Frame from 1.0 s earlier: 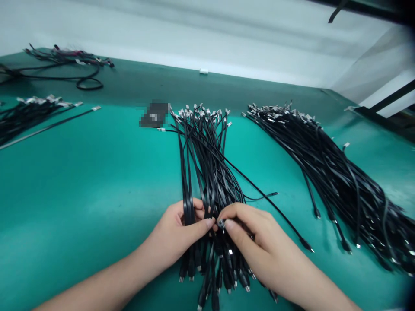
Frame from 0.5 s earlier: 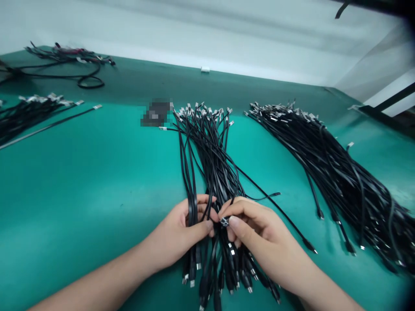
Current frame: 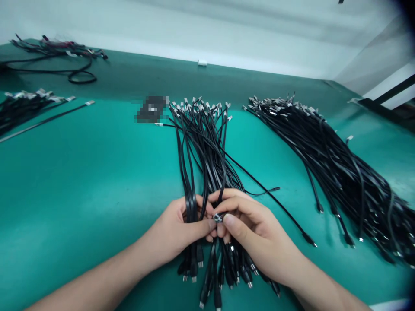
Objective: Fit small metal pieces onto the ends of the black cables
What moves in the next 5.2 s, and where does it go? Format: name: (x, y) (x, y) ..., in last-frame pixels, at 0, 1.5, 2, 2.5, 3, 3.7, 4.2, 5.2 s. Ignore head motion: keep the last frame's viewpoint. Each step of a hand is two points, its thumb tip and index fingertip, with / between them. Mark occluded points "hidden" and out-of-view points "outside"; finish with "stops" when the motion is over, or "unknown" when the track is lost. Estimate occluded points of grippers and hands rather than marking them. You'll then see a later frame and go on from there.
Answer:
small metal clipper: (220, 219) (221, 214) (222, 211) (215, 243) (226, 206) (228, 210) (225, 215) (221, 217)
left hand: (226, 226)/(215, 218) (221, 225)/(206, 215) (223, 222)/(211, 212) (221, 216)/(219, 205) (225, 227)/(218, 219) (220, 222)/(222, 213) (221, 225)/(207, 217) (220, 225)/(206, 219)
right hand: (223, 212)/(215, 216) (222, 214)/(214, 219) (224, 210)/(216, 214) (218, 231)/(216, 246) (229, 202)/(221, 207) (232, 207)/(228, 218) (228, 215)/(226, 227) (225, 218)/(215, 222)

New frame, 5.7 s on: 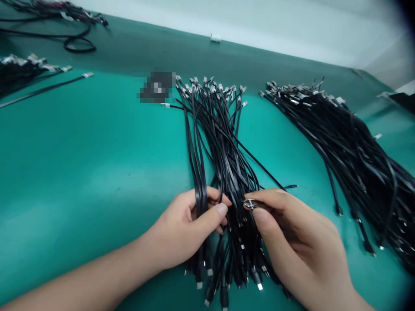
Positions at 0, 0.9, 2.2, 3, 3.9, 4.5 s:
small metal clipper: (251, 205) (250, 198) (238, 211) (238, 230) (248, 199) (244, 204)
left hand: (231, 208)/(230, 208) (235, 226)/(228, 219) (232, 216)/(226, 214) (225, 205)/(231, 198) (235, 222)/(226, 219) (232, 211)/(233, 214)
right hand: (254, 207)/(243, 204) (251, 197)/(240, 194) (241, 211)/(236, 225) (241, 220)/(231, 231) (248, 200)/(237, 202) (247, 204)/(237, 208)

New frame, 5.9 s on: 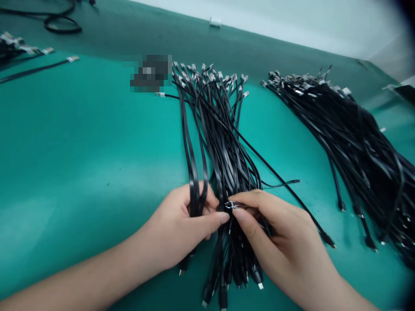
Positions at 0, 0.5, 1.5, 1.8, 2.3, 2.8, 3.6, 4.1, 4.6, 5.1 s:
small metal clipper: (234, 206) (233, 208) (234, 204) (232, 205) (231, 207) (240, 195) (233, 205) (230, 205) (261, 177) (378, 240)
small bunch of flat black cables: (196, 175) (197, 175) (196, 173) (197, 172) (197, 174) (196, 173) (196, 174) (197, 174) (194, 175) (186, 171)
left hand: (227, 214)/(211, 213) (228, 217)/(212, 217) (230, 214)/(212, 217) (230, 215)/(213, 218) (229, 216)/(212, 219) (229, 214)/(212, 221) (221, 205)/(216, 229) (222, 207)/(210, 233) (233, 204)/(220, 219) (211, 194)/(211, 202)
right hand: (237, 207)/(227, 208) (236, 210)/(224, 209) (238, 203)/(229, 208) (235, 204)/(226, 206) (235, 207)/(225, 213) (243, 197)/(235, 195) (239, 206)/(229, 200) (239, 203)/(229, 197) (270, 177)/(250, 172) (393, 233)/(368, 232)

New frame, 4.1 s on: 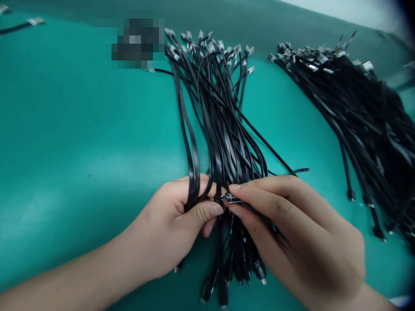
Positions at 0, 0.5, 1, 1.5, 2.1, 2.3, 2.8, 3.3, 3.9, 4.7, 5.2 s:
small metal clipper: (232, 199) (273, 165) outside (365, 302) outside outside (267, 248) (255, 218) (256, 186) (236, 192) (234, 193)
small bunch of flat black cables: (193, 162) (190, 163) (177, 159) (181, 169) (193, 179) (193, 179) (168, 163) (185, 156) (184, 158) stops
left hand: (222, 199)/(208, 230) (236, 197)/(220, 213) (210, 186)/(210, 195) (234, 197)/(220, 188) (259, 249)/(238, 180) (254, 231)/(238, 207) (223, 188)/(216, 183) (236, 208)/(227, 194) (222, 202)/(213, 204) (219, 200)/(210, 208) (220, 202)/(209, 212)
right hand: (243, 196)/(232, 189) (285, 165)/(258, 159) outside/(407, 232) (404, 293)/(366, 276) outside/(403, 279) outside (251, 244)/(232, 229) (239, 209)/(218, 199) (260, 186)/(237, 175) (250, 198)/(238, 189) (248, 201)/(234, 194)

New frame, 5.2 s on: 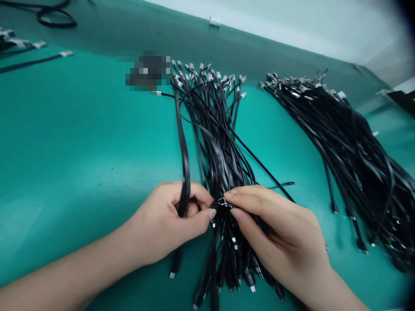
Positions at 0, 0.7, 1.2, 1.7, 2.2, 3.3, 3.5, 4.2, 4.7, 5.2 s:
small metal clipper: (225, 203) (225, 206) (235, 196) (228, 200) (226, 201) (225, 200) (233, 192) (237, 222) (233, 211) (231, 203)
left hand: (213, 211)/(203, 220) (213, 214)/(207, 221) (215, 209)/(207, 216) (217, 207)/(212, 215) (215, 209)/(211, 217) (215, 211)/(208, 215) (215, 212)/(207, 216) (206, 188)/(215, 188) (225, 217)/(219, 224) (221, 213)/(213, 216)
right hand: (237, 210)/(224, 203) (242, 212)/(223, 207) (237, 202)/(229, 194) (229, 204)/(222, 201) (228, 203)/(219, 202) (229, 201)/(222, 205) (234, 194)/(229, 195) (241, 221)/(232, 221) (233, 213)/(228, 213) (233, 206)/(225, 204)

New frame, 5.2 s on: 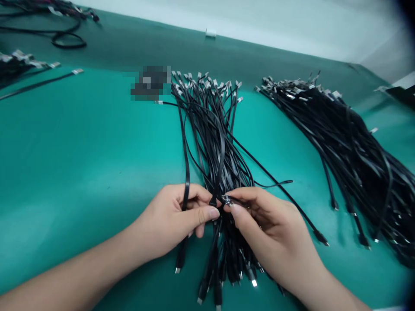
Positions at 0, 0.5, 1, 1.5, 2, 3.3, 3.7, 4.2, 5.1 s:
small metal clipper: (229, 200) (225, 203) (224, 204) (235, 193) (225, 202) (229, 229) (220, 229) (224, 224) (234, 202)
small bunch of flat black cables: (187, 175) (187, 174) (189, 174) (189, 174) (185, 175) (186, 173) (192, 167) stops
left hand: (220, 210)/(213, 213) (221, 211)/(214, 216) (221, 211)/(213, 216) (219, 208)/(219, 208) (222, 211)/(206, 207) (201, 183)/(199, 210) (206, 187)/(212, 206) (224, 222)/(214, 222) (213, 220)/(206, 227)
right hand: (231, 203)/(223, 201) (226, 206)/(219, 205) (229, 205)/(219, 207) (237, 195)/(231, 193) (228, 205)/(221, 200) (232, 225)/(219, 215) (223, 228)/(204, 226) (224, 223)/(202, 193) (238, 203)/(231, 201)

